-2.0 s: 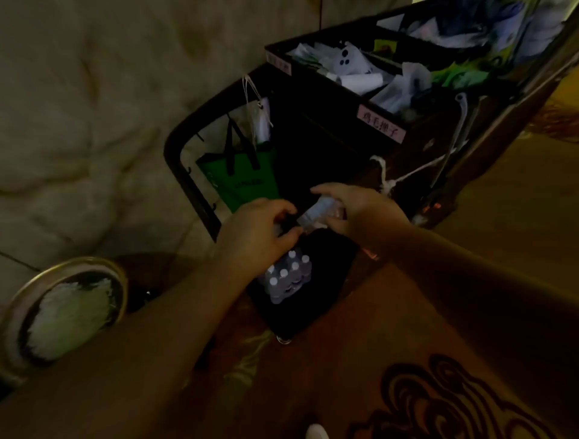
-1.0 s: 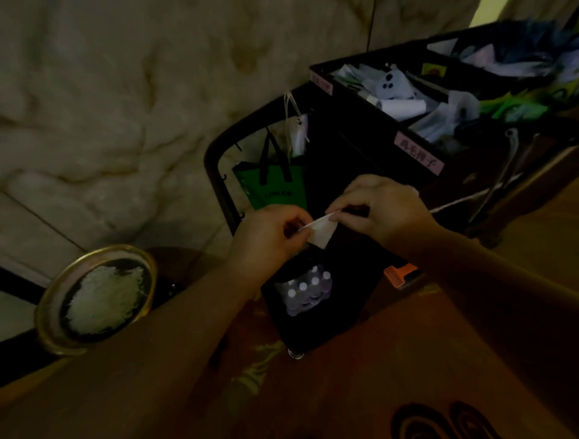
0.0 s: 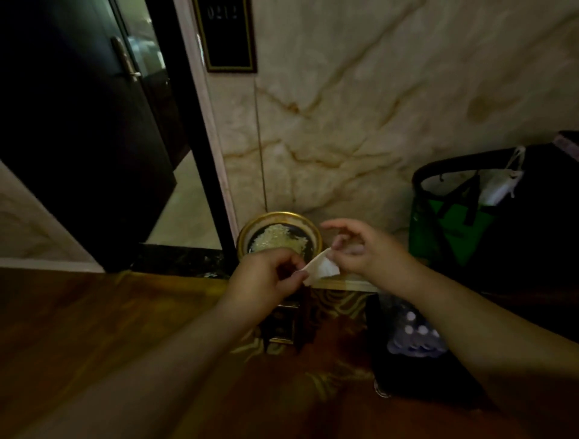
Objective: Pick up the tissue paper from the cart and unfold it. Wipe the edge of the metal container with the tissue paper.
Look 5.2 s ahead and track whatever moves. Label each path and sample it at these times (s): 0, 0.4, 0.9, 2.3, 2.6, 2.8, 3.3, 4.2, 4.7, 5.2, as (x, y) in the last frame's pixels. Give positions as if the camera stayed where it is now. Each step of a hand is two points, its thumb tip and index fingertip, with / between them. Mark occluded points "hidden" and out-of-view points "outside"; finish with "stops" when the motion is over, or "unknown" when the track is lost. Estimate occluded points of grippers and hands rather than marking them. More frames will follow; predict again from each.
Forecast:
white tissue paper: (322, 267) (233, 285) (232, 303) (267, 291) (266, 284) (268, 281) (269, 276) (264, 281) stops
left hand: (306, 275)/(306, 273) (215, 286)/(216, 281) (211, 291)/(229, 272) (257, 290)/(259, 286) (258, 280)/(259, 278) (259, 276)/(260, 275) (262, 269)/(262, 268) (259, 277)/(260, 271) (257, 282)/(260, 274) (260, 287)/(258, 273)
right hand: (325, 256)/(320, 229) (242, 278)/(248, 260) (235, 290)/(219, 262) unknown

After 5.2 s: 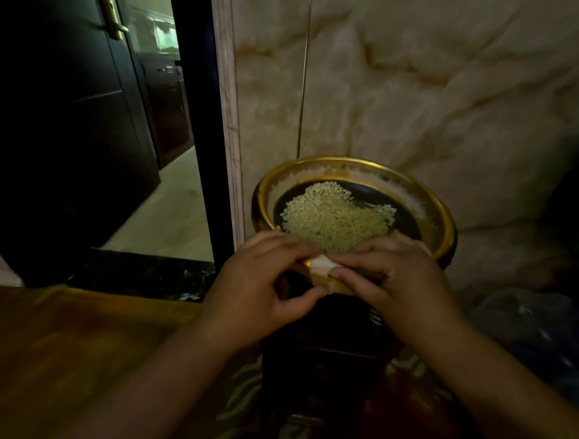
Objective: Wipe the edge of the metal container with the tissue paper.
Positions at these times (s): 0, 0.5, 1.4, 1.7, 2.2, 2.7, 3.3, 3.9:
white tissue paper: (324, 271) (352, 279) (316, 271) (288, 259) (365, 279) (415, 267) (376, 276) (294, 258)
left hand: (322, 292)/(315, 254) (324, 292)/(320, 248) (321, 316)/(310, 232) (297, 295)/(283, 216) (291, 290)/(289, 227) (299, 280)/(296, 225) (288, 263)/(295, 231) (292, 279)/(289, 228)
right hand: (334, 271)/(326, 257) (369, 272)/(355, 261) (320, 259)/(319, 257) (286, 243)/(291, 249) (377, 268)/(371, 262) (427, 259)/(415, 249) (388, 267)/(378, 258) (293, 246)/(300, 251)

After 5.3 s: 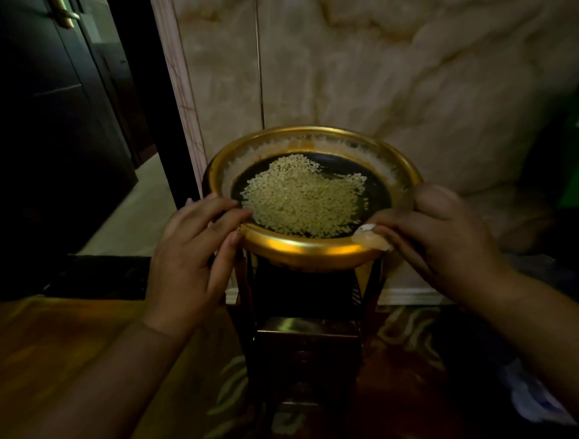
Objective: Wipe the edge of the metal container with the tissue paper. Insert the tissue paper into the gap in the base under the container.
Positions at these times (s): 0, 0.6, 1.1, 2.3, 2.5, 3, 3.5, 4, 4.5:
white tissue paper: (370, 237) (397, 222) (346, 321) (315, 326) (313, 314) (305, 304) (305, 291) (311, 286) hidden
left hand: (234, 228)/(245, 207) (233, 222)/(246, 212) (234, 217)/(244, 213) (308, 321)/(309, 321) (305, 310)/(305, 310) (294, 291)/(297, 294) (291, 288)/(292, 289) (298, 285)/(296, 288) (304, 275)/(303, 276)
right hand: (378, 225)/(368, 216) (409, 210)/(396, 198) (358, 306)/(336, 294) (314, 321)/(309, 314) (316, 313)/(308, 301) (306, 300)/(305, 296) (311, 290)/(309, 285) (314, 282)/(310, 278) (320, 269)/(320, 262)

